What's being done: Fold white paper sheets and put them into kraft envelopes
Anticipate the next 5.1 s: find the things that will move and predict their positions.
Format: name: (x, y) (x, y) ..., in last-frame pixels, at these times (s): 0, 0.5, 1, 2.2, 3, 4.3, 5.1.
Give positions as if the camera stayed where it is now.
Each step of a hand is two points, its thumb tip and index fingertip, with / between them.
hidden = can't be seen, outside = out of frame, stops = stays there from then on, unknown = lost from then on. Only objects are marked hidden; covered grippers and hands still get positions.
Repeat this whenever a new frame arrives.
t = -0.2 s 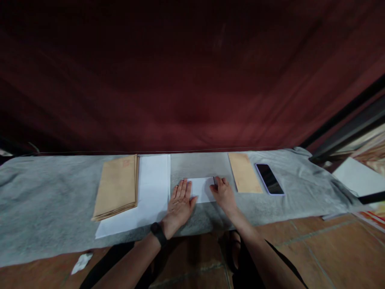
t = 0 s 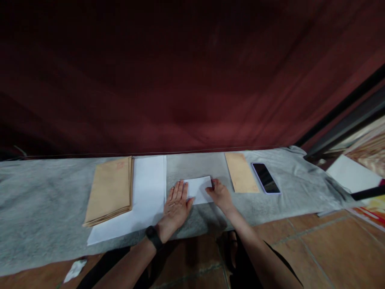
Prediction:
left hand: (191, 199)/(187, 184) (185, 185)/(172, 169) (187, 183)/(178, 168) (186, 192)/(189, 179) (203, 212)/(202, 193) (198, 226)/(201, 209) (199, 225)/(201, 206)
right hand: (209, 188)/(209, 184) (209, 182)/(213, 184) (213, 179)/(212, 171) (212, 186)/(211, 178) (195, 203)/(194, 188) (204, 206)/(205, 192) (205, 206)/(206, 192)

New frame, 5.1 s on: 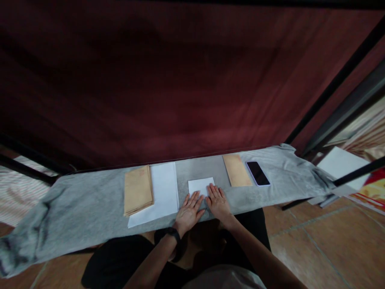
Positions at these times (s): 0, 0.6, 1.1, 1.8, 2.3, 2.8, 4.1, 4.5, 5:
folded white paper sheet: (202, 188) (202, 188) (202, 188) (202, 188) (201, 187) (205, 180) (202, 190) stops
left hand: (204, 211)/(204, 198) (200, 211)/(195, 198) (206, 196)/(204, 185) (197, 191)/(193, 181) (194, 186)/(192, 182) (195, 181)/(195, 177) (205, 198)/(202, 188) (205, 198)/(204, 189) (205, 196)/(205, 185)
right hand: (208, 198)/(208, 187) (213, 206)/(214, 193) (212, 202)/(212, 191) (209, 190)/(210, 180) (210, 190)/(211, 179) (208, 185)/(204, 177) (210, 200)/(208, 190) (210, 191)/(208, 183) (211, 197)/(209, 188)

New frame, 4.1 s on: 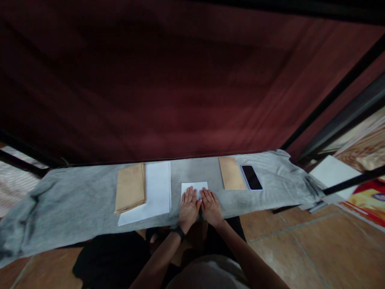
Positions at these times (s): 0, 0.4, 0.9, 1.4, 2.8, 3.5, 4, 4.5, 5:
left hand: (197, 200)/(195, 190) (198, 200)/(197, 190) (197, 197)/(198, 187) (197, 197)/(198, 186) (203, 198)/(205, 189) (195, 196)/(192, 185) (198, 205)/(201, 196) (197, 212)/(201, 201) (197, 213)/(200, 202)
right hand: (202, 202)/(201, 192) (203, 193)/(202, 185) (203, 199)/(202, 190) (200, 193)/(200, 185) (202, 204)/(202, 193) (199, 194)/(198, 185) (204, 202)/(202, 193) (206, 202)/(205, 191) (201, 196)/(198, 188)

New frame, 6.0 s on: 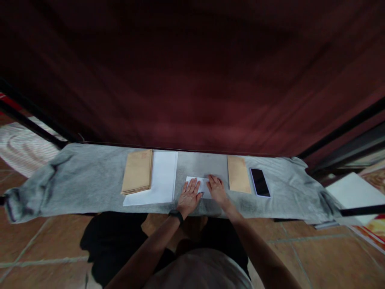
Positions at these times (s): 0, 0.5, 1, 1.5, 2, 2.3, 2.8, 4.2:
folded white paper sheet: (199, 188) (200, 188) (205, 178) (210, 189) (201, 193) stops
left hand: (201, 194)/(200, 183) (197, 192)/(194, 179) (194, 183)/(197, 180) (195, 192)/(202, 186) (189, 202)/(196, 198) (193, 203)/(198, 194) (202, 198)/(198, 185) (201, 200)/(197, 186)
right hand: (209, 184)/(207, 177) (209, 181)/(207, 180) (217, 182)/(211, 180) (221, 198)/(215, 194) (217, 206)/(207, 201) (204, 197)/(201, 188) (207, 198)/(208, 187) (213, 186)/(209, 182)

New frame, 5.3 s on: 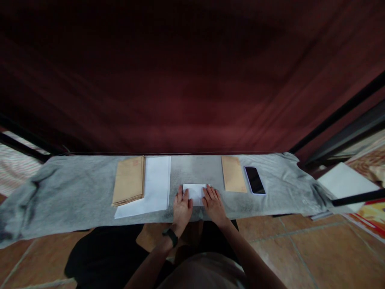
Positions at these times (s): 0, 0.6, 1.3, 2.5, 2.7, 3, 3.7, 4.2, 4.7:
left hand: (190, 199)/(190, 190) (201, 201)/(201, 190) (198, 205)/(199, 191) (202, 205)/(198, 191) (201, 205)/(198, 191) (201, 205)/(198, 192) (201, 205)/(198, 192) (195, 200)/(194, 189) (201, 207)/(203, 197)
right hand: (205, 199)/(203, 189) (205, 200)/(203, 189) (197, 198)/(196, 189) (206, 201)/(207, 189) (206, 201)/(207, 190) (206, 201)/(206, 190) (206, 201)/(207, 190) (199, 202)/(199, 191) (209, 205)/(208, 194)

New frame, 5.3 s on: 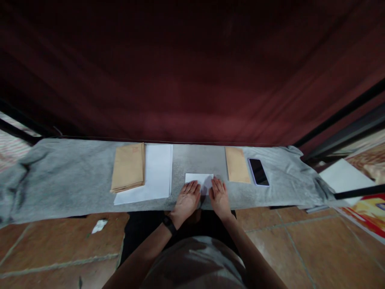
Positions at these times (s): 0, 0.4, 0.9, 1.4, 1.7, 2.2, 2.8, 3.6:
left hand: (199, 194)/(201, 186) (200, 189)/(196, 177) (202, 197)/(205, 186) (205, 205)/(205, 195) (204, 204)/(206, 194) (196, 190)/(194, 179) (213, 185)/(215, 176) (195, 195)/(192, 182)
right hand: (210, 190)/(209, 180) (205, 189)/(207, 178) (207, 189)/(208, 178) (203, 187)/(199, 179) (205, 188)/(204, 177) (209, 201)/(210, 187) (209, 201)/(208, 191) (213, 202)/(212, 190)

